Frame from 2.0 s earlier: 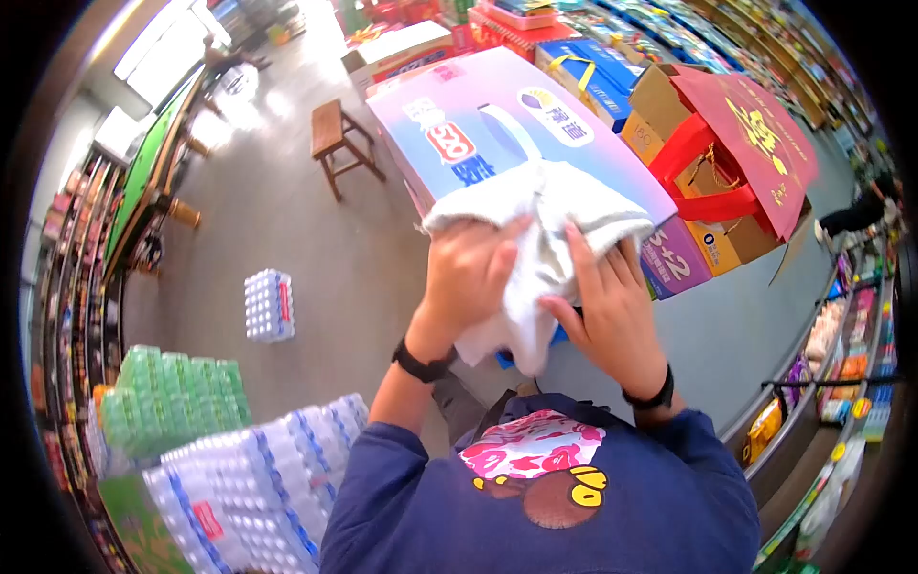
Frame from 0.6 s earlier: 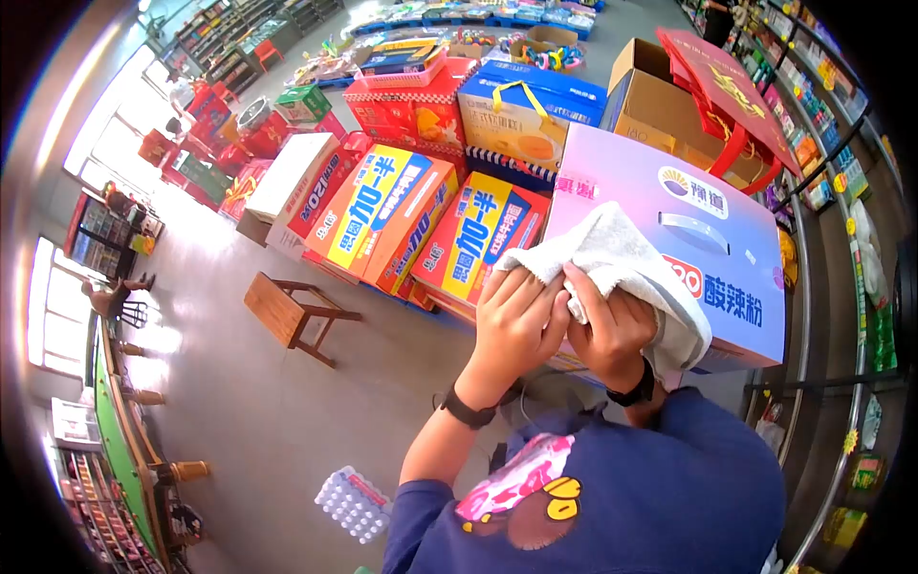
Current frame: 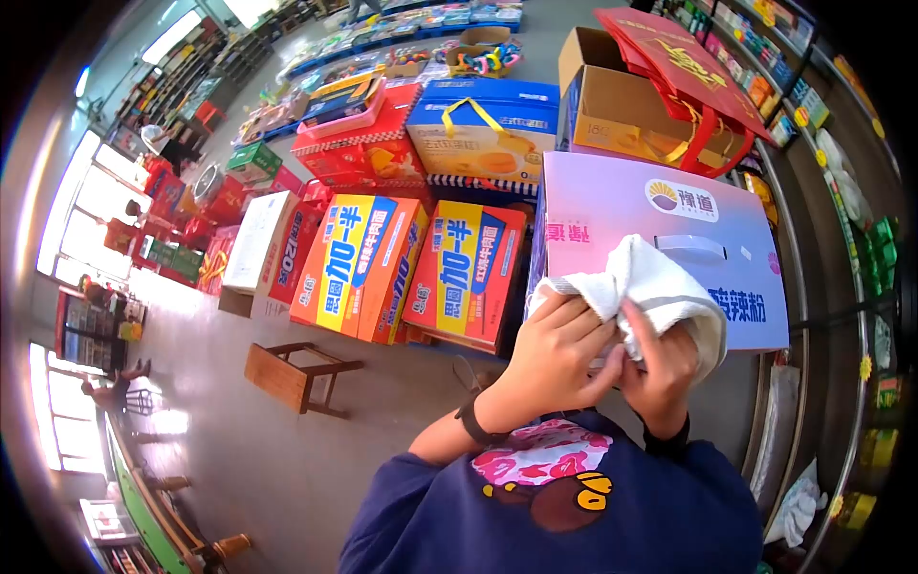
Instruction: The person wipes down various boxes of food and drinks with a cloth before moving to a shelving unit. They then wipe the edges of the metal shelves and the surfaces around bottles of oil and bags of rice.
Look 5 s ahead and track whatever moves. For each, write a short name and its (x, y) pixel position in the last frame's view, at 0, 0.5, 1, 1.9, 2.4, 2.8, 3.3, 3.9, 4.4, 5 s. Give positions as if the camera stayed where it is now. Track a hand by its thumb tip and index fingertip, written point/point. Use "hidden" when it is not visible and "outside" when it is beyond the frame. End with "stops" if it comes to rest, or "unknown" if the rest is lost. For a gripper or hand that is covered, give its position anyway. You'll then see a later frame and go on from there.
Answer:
white cloth with gray stripe: (638, 287) (631, 286) (587, 238) (594, 272) (596, 260) (598, 284) (547, 348) (549, 376) (572, 305) (509, 365)
left hand: (622, 348)/(624, 314) (596, 329)/(597, 285) (555, 201)/(538, 141) (556, 158)/(554, 155) (595, 326)/(609, 292) (575, 356)/(596, 331) (527, 372)/(549, 358) (529, 380)/(547, 360) (556, 337)/(569, 303) (531, 363)/(534, 339)
right hand: (634, 336)/(638, 298) (633, 318)/(641, 288) (631, 240)/(641, 160) (577, 222)/(589, 209) (598, 362)/(626, 310) (610, 360)/(611, 349) (563, 371)/(570, 348) (577, 378)/(602, 352) (529, 330)/(531, 311) (474, 366)/(472, 333)

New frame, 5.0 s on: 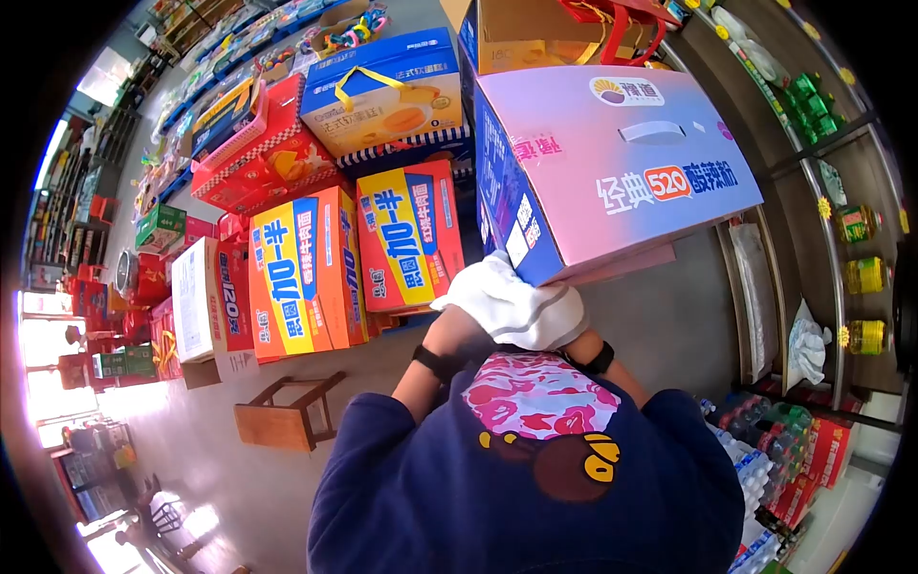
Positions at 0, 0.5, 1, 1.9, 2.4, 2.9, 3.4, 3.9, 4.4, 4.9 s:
white cloth with gray stripe: (514, 304) (555, 218) (542, 245) (496, 306) (406, 334) (312, 384) (285, 348) (221, 269) (268, 285) (270, 299)
left hand: (530, 295)/(522, 270) (528, 266)/(522, 223) (528, 281)/(529, 238) (510, 321)/(510, 301) (417, 347)/(416, 329) (318, 394)/(316, 379) (261, 359)/(259, 344) (207, 303)/(212, 304) (245, 328)/(251, 318) (241, 314)/(247, 306)
right hand: (484, 319)/(470, 285) (545, 260)/(541, 228) (529, 267)/(507, 261) (520, 332)/(504, 327) (409, 351)/(395, 353) (335, 380)/(324, 362) (313, 330)/(305, 323) (257, 227)/(238, 219) (310, 299)/(307, 298) (305, 295)/(304, 284)

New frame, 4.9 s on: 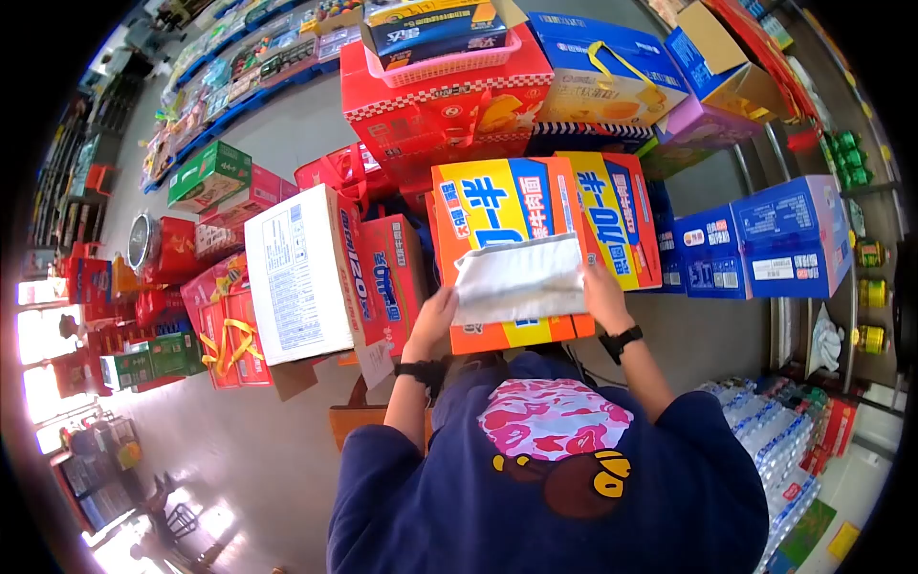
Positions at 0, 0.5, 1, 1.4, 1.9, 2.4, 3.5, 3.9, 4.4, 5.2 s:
white cloth with gray stripe: (519, 280) (520, 271) (521, 273) (521, 275) (535, 279) (506, 270) (512, 186) (505, 174) (514, 173) (532, 281)
left hand: (457, 297)/(457, 286) (501, 310)/(488, 275) (505, 310)/(489, 274) (506, 310)/(490, 275) (506, 308)/(488, 272) (505, 309)/(490, 273) (503, 196)/(495, 192) (497, 174)/(487, 155) (508, 186)/(505, 169) (520, 291)/(519, 268)
right hand: (585, 279)/(581, 266) (542, 290)/(552, 268) (558, 330)/(596, 305) (602, 337)/(644, 323) (574, 348)/(603, 346) (520, 255)/(529, 256) (532, 178)/(530, 169) (512, 161)/(511, 155) (534, 169)/(535, 162) (556, 300)/(556, 283)

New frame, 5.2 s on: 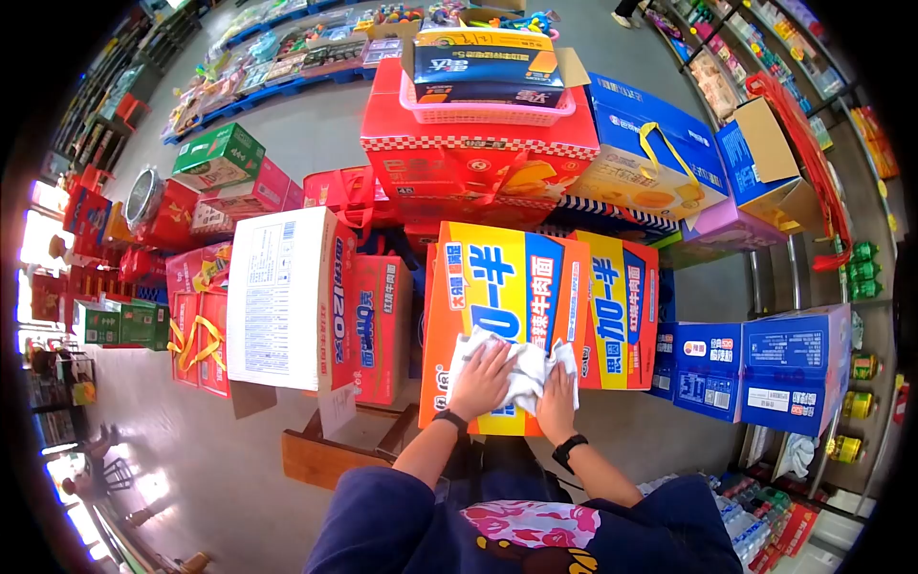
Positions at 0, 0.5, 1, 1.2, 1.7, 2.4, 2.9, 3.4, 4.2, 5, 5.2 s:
white cloth with gray stripe: (521, 370) (481, 384) (441, 395) (443, 410) (476, 423) (547, 424) (512, 419) (392, 384) (271, 279) (280, 251) (281, 293)
left hand: (507, 379)/(511, 355) (461, 391)/(461, 365) (428, 412)/(419, 384) (430, 426)/(425, 402) (462, 436)/(467, 418) (523, 439)/(523, 423) (476, 431)/(488, 399) (355, 384)/(358, 360) (275, 288)/(271, 272) (275, 270)/(272, 257) (279, 317)/(269, 294)
right hand: (541, 394)/(546, 376) (487, 418)/(483, 398) (446, 417)/(436, 400) (457, 431)/(448, 420) (509, 438)/(506, 435) (569, 442)/(570, 433) (543, 433)/(541, 421) (429, 398)/(424, 387) (288, 275)/(278, 268) (302, 271)/(297, 257) (306, 315)/(299, 300)

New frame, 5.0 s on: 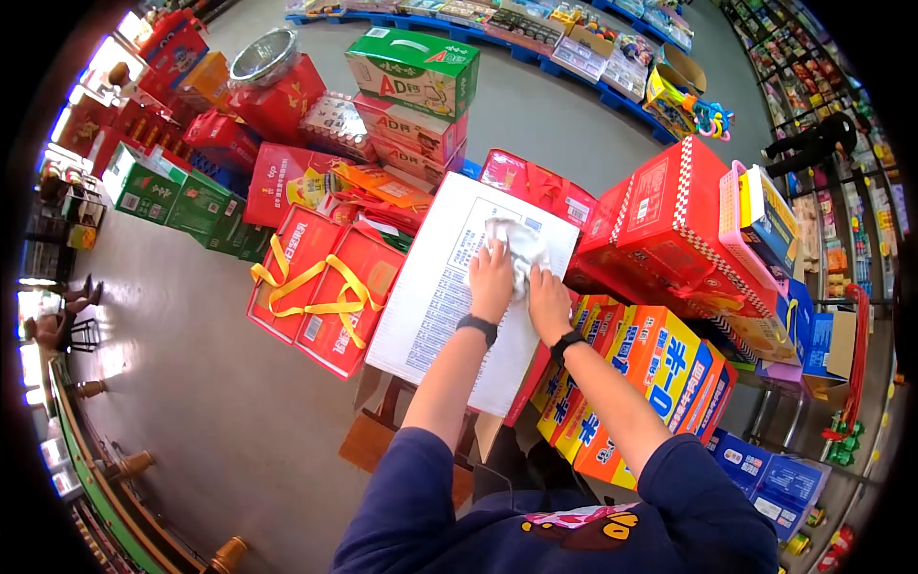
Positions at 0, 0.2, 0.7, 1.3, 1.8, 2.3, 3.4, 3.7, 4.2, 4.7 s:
white cloth with gray stripe: (516, 251) (502, 300) (504, 409) (652, 443) (634, 440) (628, 438) (616, 453) (586, 483) (487, 536) outside
left hand: (501, 269)/(502, 252) (484, 324)/(485, 294) (482, 408)/(483, 383) (611, 438)/(624, 418) (584, 458)/(597, 447) (581, 459)/(593, 448) (591, 487)/(589, 485) (557, 513)/(564, 505) (474, 554)/(480, 541) outside/(317, 561)
right hand: (536, 288)/(536, 270) (526, 339)/(523, 320) (547, 432)/(541, 421) (684, 457)/(690, 455) (662, 456)/(664, 458) (610, 484)/(610, 471) (613, 477)/(617, 471) (587, 502)/(586, 495) (497, 536)/(496, 529) outside

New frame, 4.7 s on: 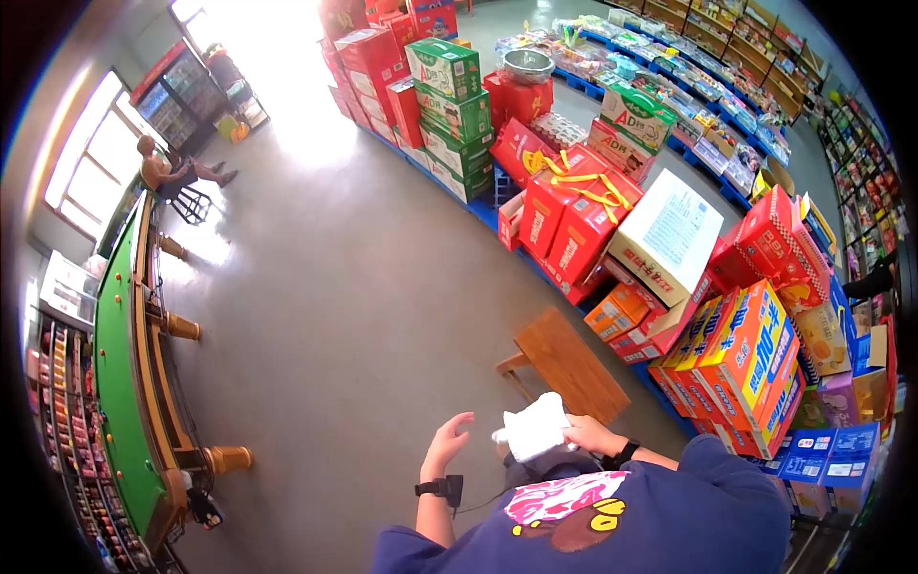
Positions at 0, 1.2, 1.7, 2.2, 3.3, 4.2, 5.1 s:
white cloth with gray stripe: (535, 428) (382, 153) (419, 16) (429, 47) (418, 41) (431, 40) (457, 50)
left hand: (467, 434)/(474, 413) (351, 164)/(360, 156) (389, 26)/(396, 16) (418, 51)/(428, 44) (399, 48)/(407, 43) (423, 41)/(428, 38) (453, 50)/(463, 46)
right hand: (561, 426)/(559, 429) (396, 143)/(396, 144) (430, 24)/(438, 26) (440, 50)/(452, 39) (409, 48)/(410, 44) (427, 44)/(433, 37) (462, 52)/(468, 43)

